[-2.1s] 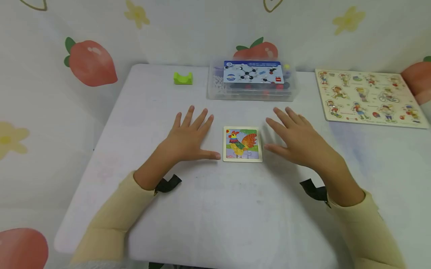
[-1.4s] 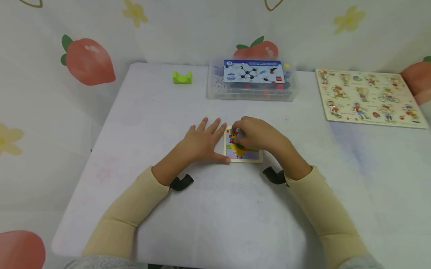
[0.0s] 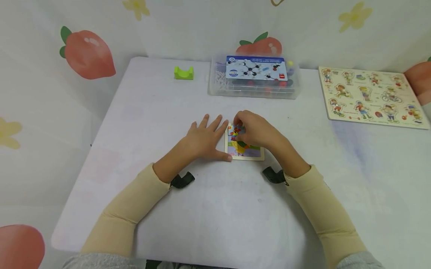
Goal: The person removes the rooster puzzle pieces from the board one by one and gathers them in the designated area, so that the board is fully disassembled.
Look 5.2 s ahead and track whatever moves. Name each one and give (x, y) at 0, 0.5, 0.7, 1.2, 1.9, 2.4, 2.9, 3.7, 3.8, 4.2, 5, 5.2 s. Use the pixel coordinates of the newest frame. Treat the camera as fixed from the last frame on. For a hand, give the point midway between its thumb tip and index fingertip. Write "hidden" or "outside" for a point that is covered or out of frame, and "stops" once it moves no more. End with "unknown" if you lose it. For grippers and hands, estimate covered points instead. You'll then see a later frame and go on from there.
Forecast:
rooster head puzzle piece with sun: (232, 131) (232, 130) (233, 131) (239, 129) (260, 127) (271, 129) (273, 131) hidden hidden hidden hidden hidden
right hand: (233, 133) (233, 129) (233, 129) (239, 126) (262, 123) (273, 126) (275, 128) (252, 133) (247, 135) (244, 136) (244, 132) (245, 131)

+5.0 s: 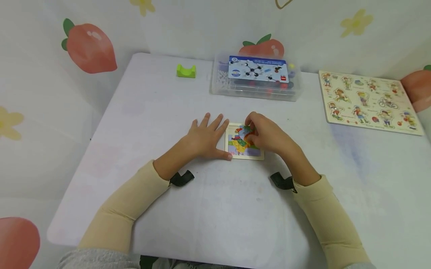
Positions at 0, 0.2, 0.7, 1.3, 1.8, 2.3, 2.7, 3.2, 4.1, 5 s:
blue sky puzzle piece: (244, 130) (245, 130) (249, 128) (263, 126) (279, 130) (289, 134) stops
right hand: (245, 132) (246, 131) (252, 128) (266, 123) (282, 126) (291, 133) (291, 134) (289, 135) (286, 131) (253, 136)

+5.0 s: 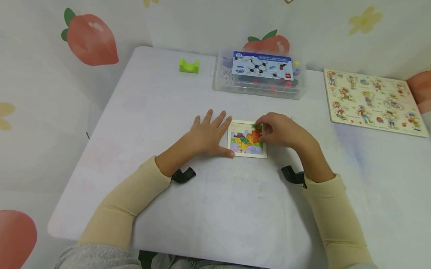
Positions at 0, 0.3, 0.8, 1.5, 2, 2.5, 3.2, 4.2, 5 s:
green and orange tail puzzle piece: (257, 130) (257, 129) (257, 129) (259, 127) (260, 126) (273, 130) (304, 135) (314, 135) (312, 135)
right hand: (256, 134) (257, 131) (259, 130) (257, 128) (260, 126) (274, 128) (307, 132) (315, 135) (312, 136)

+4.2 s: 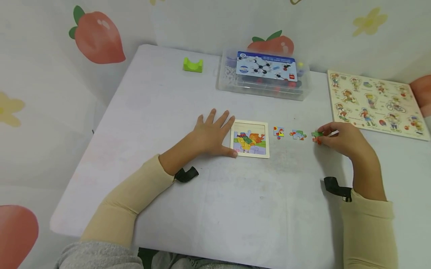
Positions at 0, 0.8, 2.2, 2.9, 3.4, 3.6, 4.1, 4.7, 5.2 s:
rooster chest puzzle piece: (240, 137) (240, 137) (239, 137) (239, 137) (239, 137) (239, 136) (240, 136) (251, 135) (276, 142)
right hand: (318, 136) (314, 137) (242, 138) (245, 135) (244, 134) (244, 134) (245, 133) (257, 133) (281, 140)

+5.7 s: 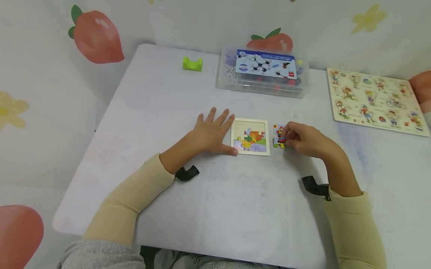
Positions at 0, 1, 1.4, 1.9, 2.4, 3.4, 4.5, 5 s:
right hand: (285, 141) (283, 146) (281, 148) (277, 143) (253, 139) (251, 137) (249, 142) (249, 142)

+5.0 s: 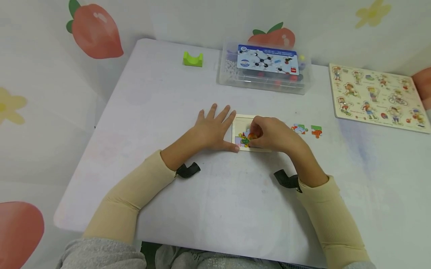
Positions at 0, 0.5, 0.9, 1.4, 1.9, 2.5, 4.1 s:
rooster green wing puzzle piece: (246, 139) (249, 139) (252, 137) (264, 139) (287, 144) (297, 147) (299, 147)
right hand: (250, 139) (252, 137) (255, 136) (267, 139) (290, 142) (300, 142) (302, 143)

